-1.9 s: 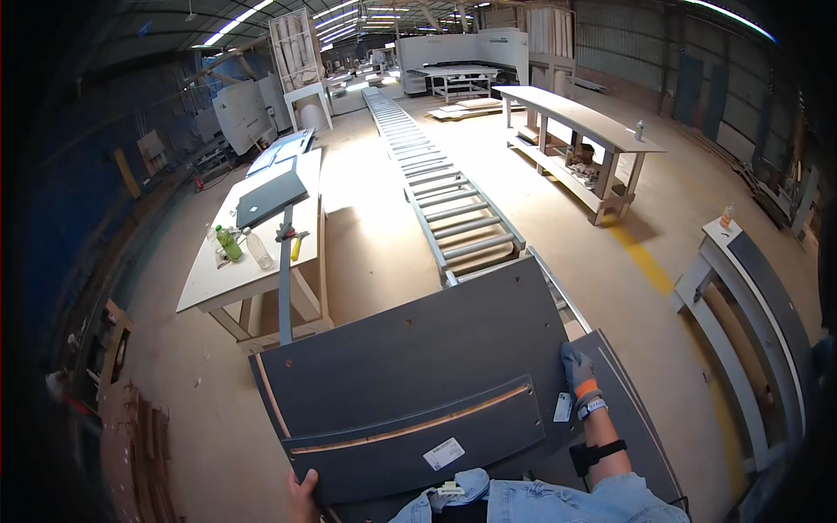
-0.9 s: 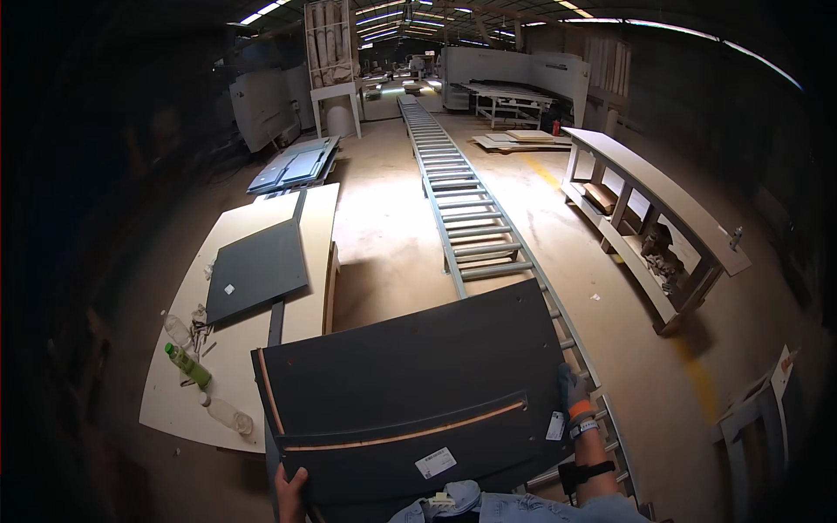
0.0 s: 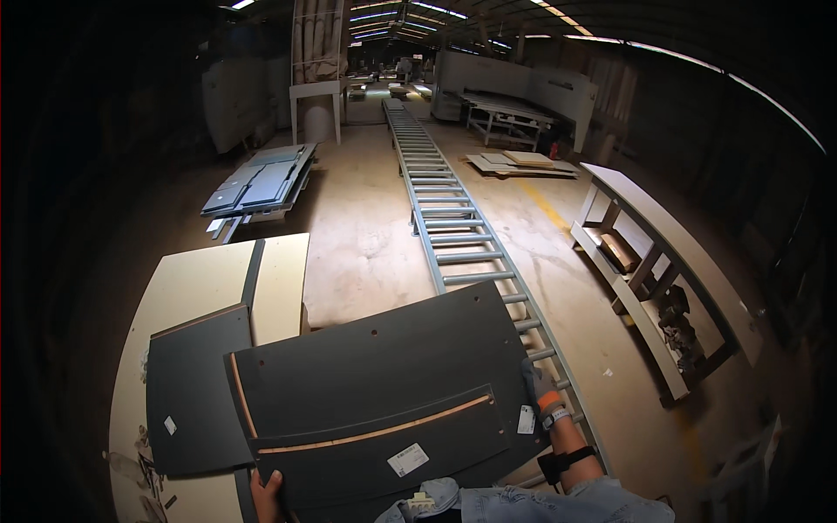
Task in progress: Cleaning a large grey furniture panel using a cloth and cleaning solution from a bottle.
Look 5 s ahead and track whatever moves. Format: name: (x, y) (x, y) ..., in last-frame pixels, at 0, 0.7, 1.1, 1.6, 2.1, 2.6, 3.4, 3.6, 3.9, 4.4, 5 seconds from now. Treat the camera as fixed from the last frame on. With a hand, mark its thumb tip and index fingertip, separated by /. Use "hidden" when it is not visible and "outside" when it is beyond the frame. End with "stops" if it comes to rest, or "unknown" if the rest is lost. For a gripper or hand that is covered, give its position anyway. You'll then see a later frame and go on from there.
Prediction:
stack of grey furniture panels: (386, 408) (301, 374) (285, 377) (265, 397) (245, 407) (238, 413) (221, 393) stops
grey work glove with orange cuff: outside outside outside outside outside outside outside (205, 507) (180, 466) (197, 467) (226, 464)
left hand: (277, 473)/(271, 462) (229, 431)/(236, 437) (235, 458)/(240, 465) (252, 465)/(270, 478) (238, 464)/(258, 478) (226, 488)/(233, 495) outside (220, 514)/(215, 516) (186, 488)/(184, 488) (213, 465)/(204, 461) (239, 474)/(234, 474)
right hand: (527, 360)/(525, 372) (357, 303)/(373, 310) (319, 277)/(339, 289) (252, 295)/(268, 296) (220, 317)/(230, 310) (213, 313)/(219, 314) (243, 405)/(252, 406) (216, 456)/(213, 452) (196, 461)/(199, 464) (204, 459)/(218, 463) (242, 463)/(245, 456)

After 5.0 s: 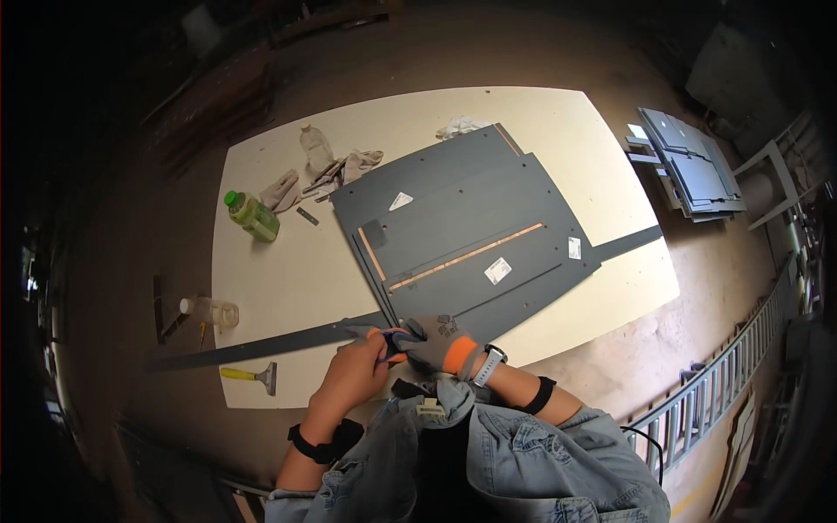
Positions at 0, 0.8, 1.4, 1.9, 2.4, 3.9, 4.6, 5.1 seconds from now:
left hand: (382, 363)/(379, 354) (377, 324)/(382, 316) (395, 286)/(404, 282) (424, 236)/(447, 232) (416, 230)/(502, 238) (374, 316)/(459, 329) (357, 339)/(466, 355) (418, 329)/(441, 335)
right hand: (399, 348)/(411, 338) (373, 352)/(381, 345) (343, 370)/(345, 342) (387, 336)/(394, 316) (402, 330)/(404, 304) (401, 320)/(404, 300) (390, 322)/(393, 305) (403, 316)/(403, 301)

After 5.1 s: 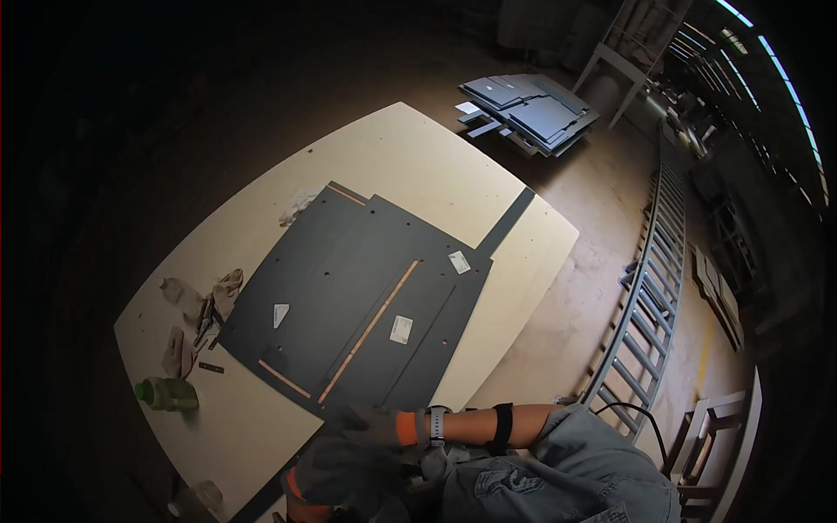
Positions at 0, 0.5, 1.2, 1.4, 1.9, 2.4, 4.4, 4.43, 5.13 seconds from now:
stack of grey furniture panels: (373, 314) (360, 323) (367, 330) stops
stained white cloth: (297, 207) (297, 207) (277, 183) (267, 162) (338, 263) (382, 493) outside outside outside
left hand: (363, 472)/(385, 455) (245, 307)/(242, 299) (266, 204)/(257, 213) (249, 198)/(239, 199) (348, 341)/(306, 308) (328, 474)/(314, 451) outside outside outside/(318, 518)
right hand: (345, 433)/(336, 419) (412, 241)/(426, 219) (412, 258)/(426, 229) (415, 249)/(427, 222) (371, 233)/(322, 260) unknown

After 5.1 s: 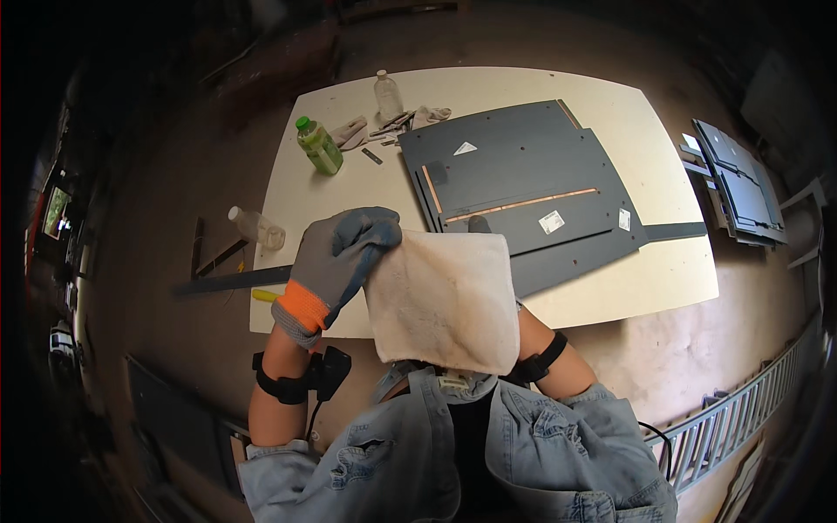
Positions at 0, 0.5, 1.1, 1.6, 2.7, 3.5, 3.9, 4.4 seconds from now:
stained white cloth: (442, 298) (429, 268) (447, 264) (471, 250) (388, 312) (403, 297) (407, 299) (392, 286)
left hand: (392, 236)/(393, 224) (347, 212)/(358, 192) (386, 267)/(403, 269) (442, 282)/(459, 288) (334, 292)/(335, 306) (274, 268)/(275, 267) (270, 310)/(281, 299) (283, 293)/(294, 285)
right hand: (464, 240)/(420, 245) (472, 232)/(428, 239) (503, 225)/(454, 224) (523, 225)/(481, 215) (427, 368)/(437, 282) (472, 299)/(473, 277) (531, 274)/(520, 251) (491, 249)/(485, 231)

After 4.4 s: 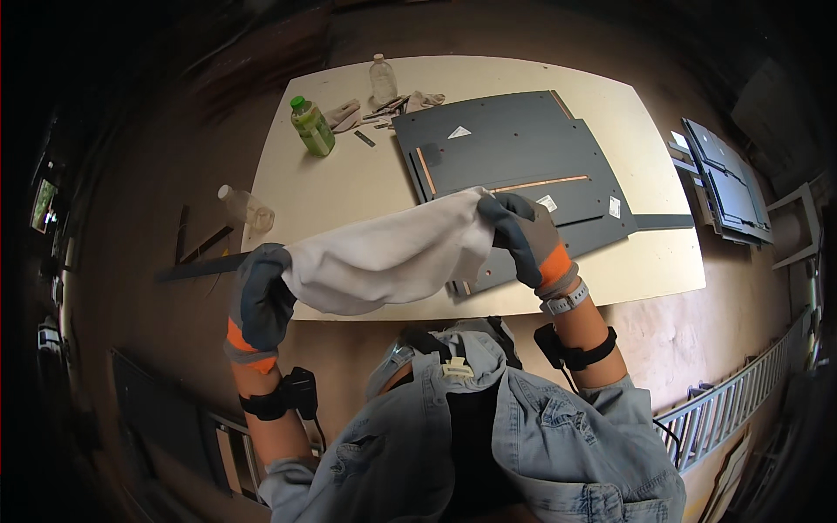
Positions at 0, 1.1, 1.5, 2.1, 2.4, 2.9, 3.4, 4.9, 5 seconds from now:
stained white cloth: (388, 259) (389, 247) (409, 249) (408, 257) (401, 231) (458, 252) (447, 223) (495, 194) (495, 191)
left hand: (276, 268)/(287, 260) (311, 268)/(318, 248) (385, 270)/(386, 246) (381, 253)/(395, 224) (385, 256)/(404, 232) (355, 219)/(373, 198) (394, 196)/(391, 170) (452, 156)/(447, 154) (453, 150)/(448, 147)
right hand: (486, 223)/(480, 206) (443, 229)/(441, 217) (422, 243)/(422, 221) (418, 257)/(421, 226) (401, 279)/(419, 245) (502, 211)/(480, 193) (517, 185)/(508, 165) (519, 155)/(514, 152) (518, 151)/(513, 146)

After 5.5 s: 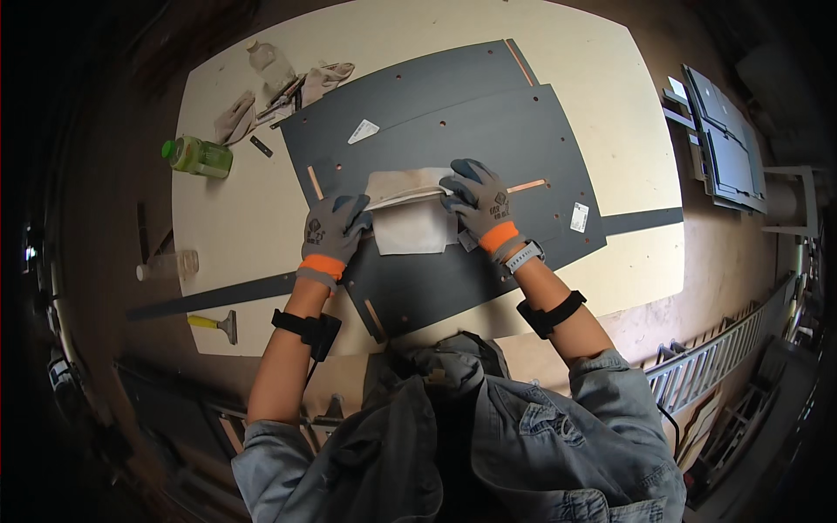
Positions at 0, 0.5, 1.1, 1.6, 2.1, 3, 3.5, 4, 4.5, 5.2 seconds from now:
stained white cloth: (411, 209) (412, 215) (413, 218) (448, 239) (401, 279) (324, 264) (383, 284) (330, 298) (384, 337) (401, 359)
clear plastic bottle with white cap: (170, 265) (170, 265) (170, 265) (170, 265) (170, 265) (170, 265) (181, 260) (216, 313) (228, 360) (266, 379)
left hand: (362, 216)/(361, 198) (374, 257)/(372, 237) (391, 203)/(366, 211) (436, 235)/(431, 220) (367, 254)/(373, 246) (206, 275)/(193, 288) (201, 252)/(188, 257) (275, 336)/(250, 273) (226, 311)/(208, 276) (221, 317)/(240, 289)
right hand: (448, 199)/(447, 182) (446, 255)/(443, 230) (433, 291)/(435, 257) (535, 208)/(520, 191) (494, 229)/(421, 230) (355, 240)/(335, 232) (432, 272)/(410, 257) (372, 282)/(337, 258) (431, 333)/(379, 298) (460, 345)/(393, 308)

